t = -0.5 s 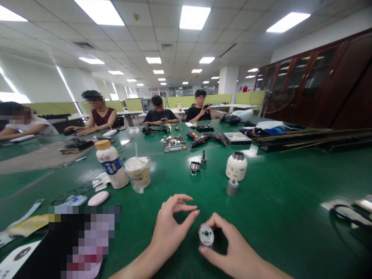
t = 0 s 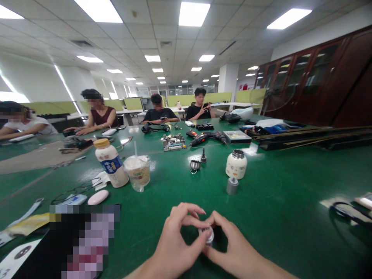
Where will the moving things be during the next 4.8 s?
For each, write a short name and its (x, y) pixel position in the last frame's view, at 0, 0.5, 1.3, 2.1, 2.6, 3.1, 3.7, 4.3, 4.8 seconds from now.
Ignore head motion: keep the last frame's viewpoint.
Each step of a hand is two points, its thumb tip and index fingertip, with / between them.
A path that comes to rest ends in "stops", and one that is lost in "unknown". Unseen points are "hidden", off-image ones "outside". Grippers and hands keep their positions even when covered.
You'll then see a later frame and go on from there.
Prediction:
left hand: (204, 230)/(206, 222) (205, 253)/(202, 213) (210, 250)/(213, 224) (216, 252)/(214, 223) stops
right hand: (206, 246)/(206, 235) (218, 242)/(203, 221) (212, 215)/(215, 211) (210, 224)/(210, 219) (213, 215)/(214, 212) (214, 210)/(217, 205) (215, 206)/(217, 204) (213, 215)/(216, 206) (216, 205)/(218, 200)

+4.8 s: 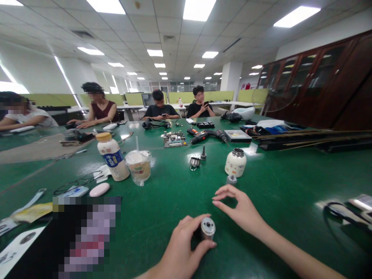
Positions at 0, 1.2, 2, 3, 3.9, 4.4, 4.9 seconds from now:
right hand: (215, 201)/(216, 196) (209, 217)/(208, 211) (208, 224)/(209, 222) (218, 203)/(216, 202) (243, 237)/(238, 233) unknown

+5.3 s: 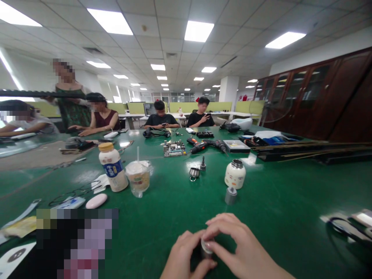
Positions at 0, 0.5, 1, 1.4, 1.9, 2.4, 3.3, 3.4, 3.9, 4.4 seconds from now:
right hand: (212, 243)/(205, 243) (215, 218)/(214, 215) (214, 222)/(213, 220) (208, 234)/(208, 230) (210, 235)/(208, 230) (215, 224)/(213, 220) (210, 236)/(209, 223) (209, 239)/(207, 230) (218, 214)/(218, 212) (207, 246)/(206, 240)

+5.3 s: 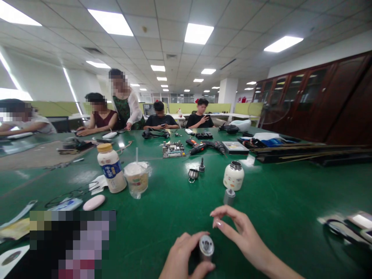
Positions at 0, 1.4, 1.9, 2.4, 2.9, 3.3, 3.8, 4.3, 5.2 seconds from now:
right hand: (215, 223)/(211, 220) (215, 222)/(213, 241) (208, 231)/(208, 229) (215, 220)/(211, 213) (215, 216)/(215, 209) (223, 224)/(219, 217) (219, 225)/(218, 224) (208, 243)/(204, 245) (212, 222)/(205, 236)

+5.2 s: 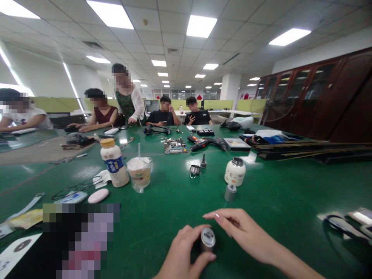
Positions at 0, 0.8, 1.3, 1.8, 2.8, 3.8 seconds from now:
right hand: (214, 214)/(207, 228) (210, 230)/(204, 227) (215, 211)/(212, 212) (215, 215)/(211, 213) (207, 230)/(205, 231) (214, 237)/(207, 234)

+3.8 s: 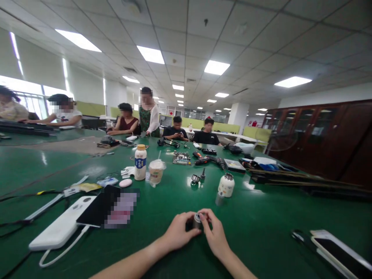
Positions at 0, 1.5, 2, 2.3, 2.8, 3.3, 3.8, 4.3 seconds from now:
silver cylindrical motor with holes in its end cap: (198, 222) (201, 223) (198, 213) stops
left hand: (200, 232)/(203, 217) (200, 215)/(201, 212) (192, 199)/(192, 200) (190, 204)/(189, 202) (201, 207)/(202, 207) (202, 209)/(206, 202) (201, 211)/(205, 196) (190, 200)/(190, 194)
right hand: (203, 213)/(198, 215) (195, 225)/(200, 225) (196, 220)/(200, 220) stops

